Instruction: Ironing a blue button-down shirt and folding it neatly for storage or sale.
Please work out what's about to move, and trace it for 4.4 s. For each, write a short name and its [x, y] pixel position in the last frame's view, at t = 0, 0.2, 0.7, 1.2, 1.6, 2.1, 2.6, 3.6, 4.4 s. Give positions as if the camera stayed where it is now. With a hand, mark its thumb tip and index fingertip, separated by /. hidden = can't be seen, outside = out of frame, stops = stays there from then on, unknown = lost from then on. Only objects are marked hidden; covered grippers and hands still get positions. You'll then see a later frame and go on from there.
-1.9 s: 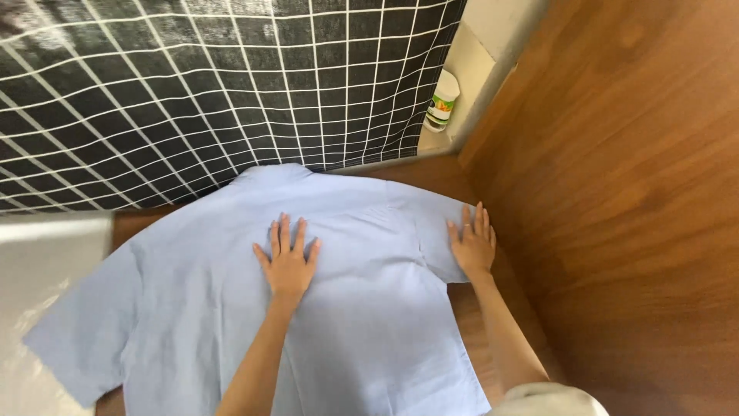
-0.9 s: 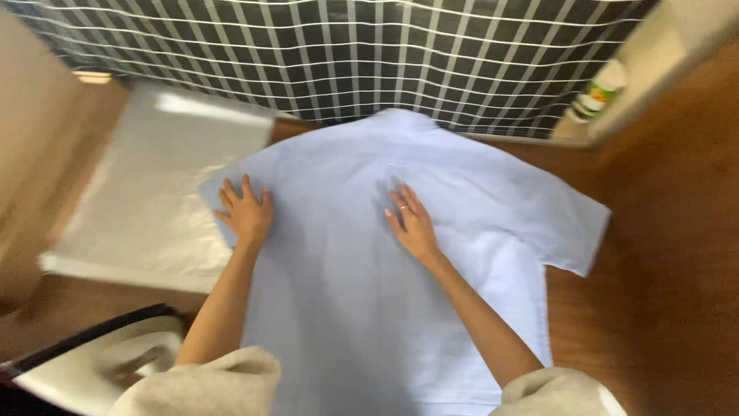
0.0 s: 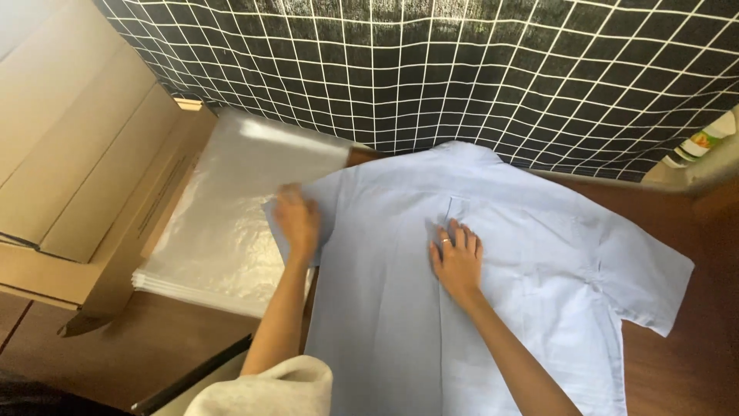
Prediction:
left hand: [312, 203]/[296, 186] [340, 204]/[332, 191] [350, 178]/[338, 167] [382, 186]/[370, 171] [422, 225]/[413, 203] [431, 256]/[424, 235] [389, 273]/[375, 250] [463, 406]/[457, 374] outside
right hand: [432, 247]/[440, 231] [417, 234]/[428, 220] [419, 218]/[427, 205] [538, 203]/[555, 191] [457, 230]/[471, 207] [479, 252]/[486, 250] [555, 314]/[573, 293] [469, 415]/[479, 384] outside

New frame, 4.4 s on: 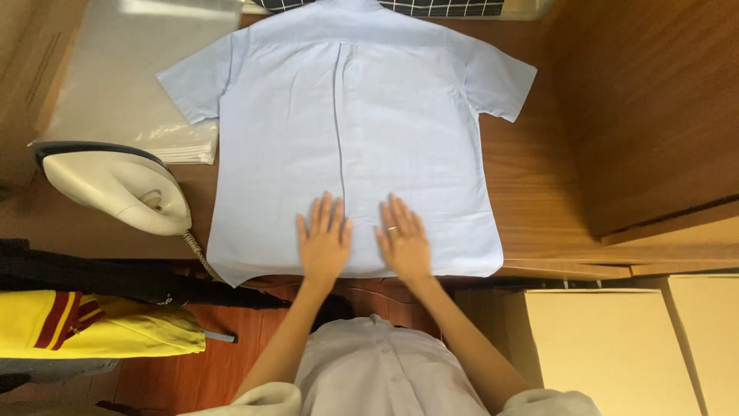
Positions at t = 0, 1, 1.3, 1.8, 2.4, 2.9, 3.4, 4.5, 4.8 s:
cream electric clothes iron: [119, 188] [112, 182] [158, 201] [330, 215] [394, 223] [392, 209] [477, 218] [410, 234] [479, 225]
left hand: [349, 223]/[341, 201] [153, 208]/[139, 206] [133, 178]/[139, 189] [298, 169]/[318, 181] [364, 193]/[361, 174] [364, 191]/[362, 173] [371, 194]/[363, 175] [364, 196]/[363, 175] [363, 198]/[364, 179]
right hand: [377, 230]/[381, 203] [404, 193]/[393, 206] [358, 183]/[359, 211] [302, 198]/[331, 193] [388, 211]/[399, 204] [380, 187]/[384, 180] [478, 208]/[476, 197] [403, 226]/[403, 212] [479, 217]/[475, 206]

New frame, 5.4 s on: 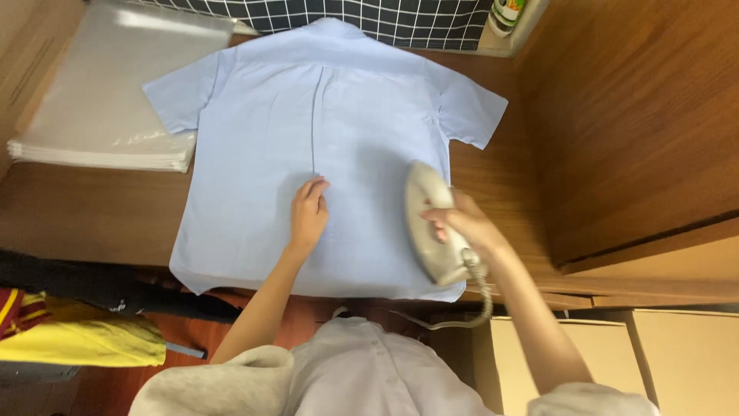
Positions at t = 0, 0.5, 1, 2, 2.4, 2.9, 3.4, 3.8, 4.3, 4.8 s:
cream electric clothes iron: [435, 224] [379, 185] [466, 189] [395, 136] [401, 129] [359, 93] [393, 89] [392, 85] [358, 66] [366, 51]
left hand: [320, 196]/[329, 187] [343, 173]/[339, 155] [342, 170]/[340, 154] [333, 129]/[332, 117] [337, 121]/[335, 109] [338, 85]/[341, 73] [340, 77]/[343, 67] [340, 73]/[343, 63] [337, 63]/[339, 52] [340, 55]/[341, 47]
right hand: [425, 216]/[425, 205] [368, 172]/[370, 167] [462, 178]/[466, 176] [385, 118]/[391, 120] [392, 100]/[400, 114] [356, 54]/[355, 77] [397, 47]/[395, 74] [411, 49]/[400, 69] [357, 27]/[356, 52] [368, 11]/[367, 35]

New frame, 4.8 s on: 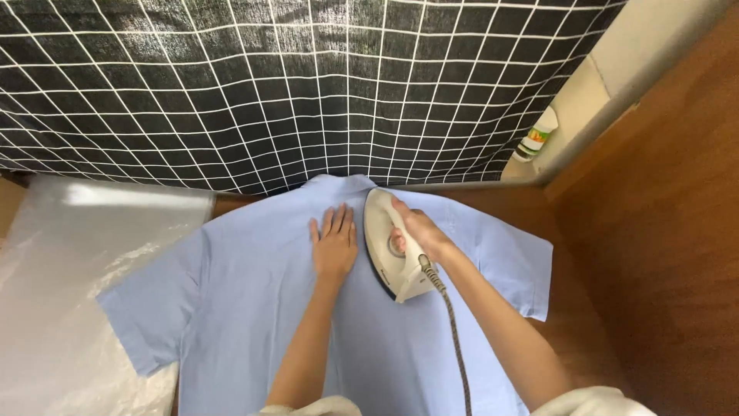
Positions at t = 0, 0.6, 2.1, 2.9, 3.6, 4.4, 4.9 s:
cream electric clothes iron: [394, 245] [465, 250] [515, 278] [506, 242] [562, 272] [508, 247] [567, 286]
left hand: [352, 226]/[350, 210] [354, 226]/[351, 211] [403, 243]/[403, 227] [466, 246]/[462, 226] [462, 245]/[457, 228] [463, 244]/[458, 224] [478, 254]/[464, 231]
right hand: [391, 198]/[391, 222] [470, 206]/[467, 227] [509, 231]/[504, 251] [503, 200]/[508, 221] [558, 226]/[564, 250] [497, 205]/[505, 228] [556, 241]/[557, 263]

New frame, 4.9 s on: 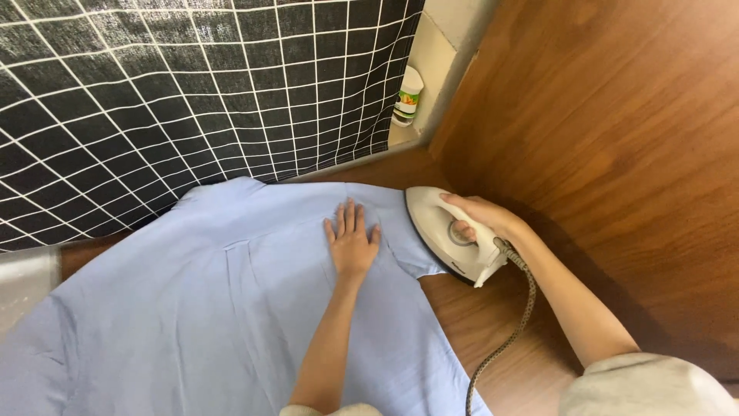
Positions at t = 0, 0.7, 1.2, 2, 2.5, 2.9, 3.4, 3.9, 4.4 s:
cream electric clothes iron: [455, 233] [447, 256] [472, 309] outside outside outside outside outside outside
left hand: [377, 226]/[361, 207] [378, 226]/[364, 211] [291, 287]/[283, 272] outside outside outside outside outside outside
right hand: [436, 196]/[444, 215] [427, 218]/[433, 235] [450, 273]/[454, 287] outside outside outside outside outside outside

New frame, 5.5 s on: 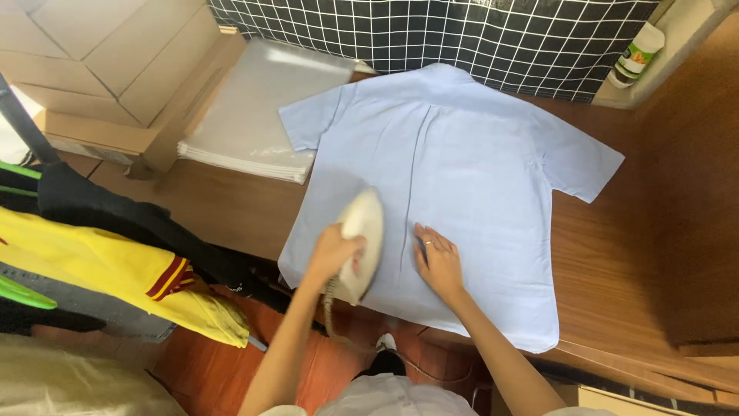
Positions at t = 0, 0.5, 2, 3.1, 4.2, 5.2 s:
cream electric clothes iron: [356, 247] [372, 233] [365, 183] [391, 133] [390, 125] [409, 96]
left hand: [366, 248]/[361, 250] [380, 232]/[376, 236] [374, 179]/[370, 187] [401, 125]/[398, 135] [399, 114]/[394, 122] [416, 89]/[412, 96]
right hand: [417, 248]/[416, 235] [420, 246]/[417, 235] [419, 193]/[414, 183] [425, 141]/[421, 127] [426, 129]/[426, 115] [436, 108]/[437, 97]

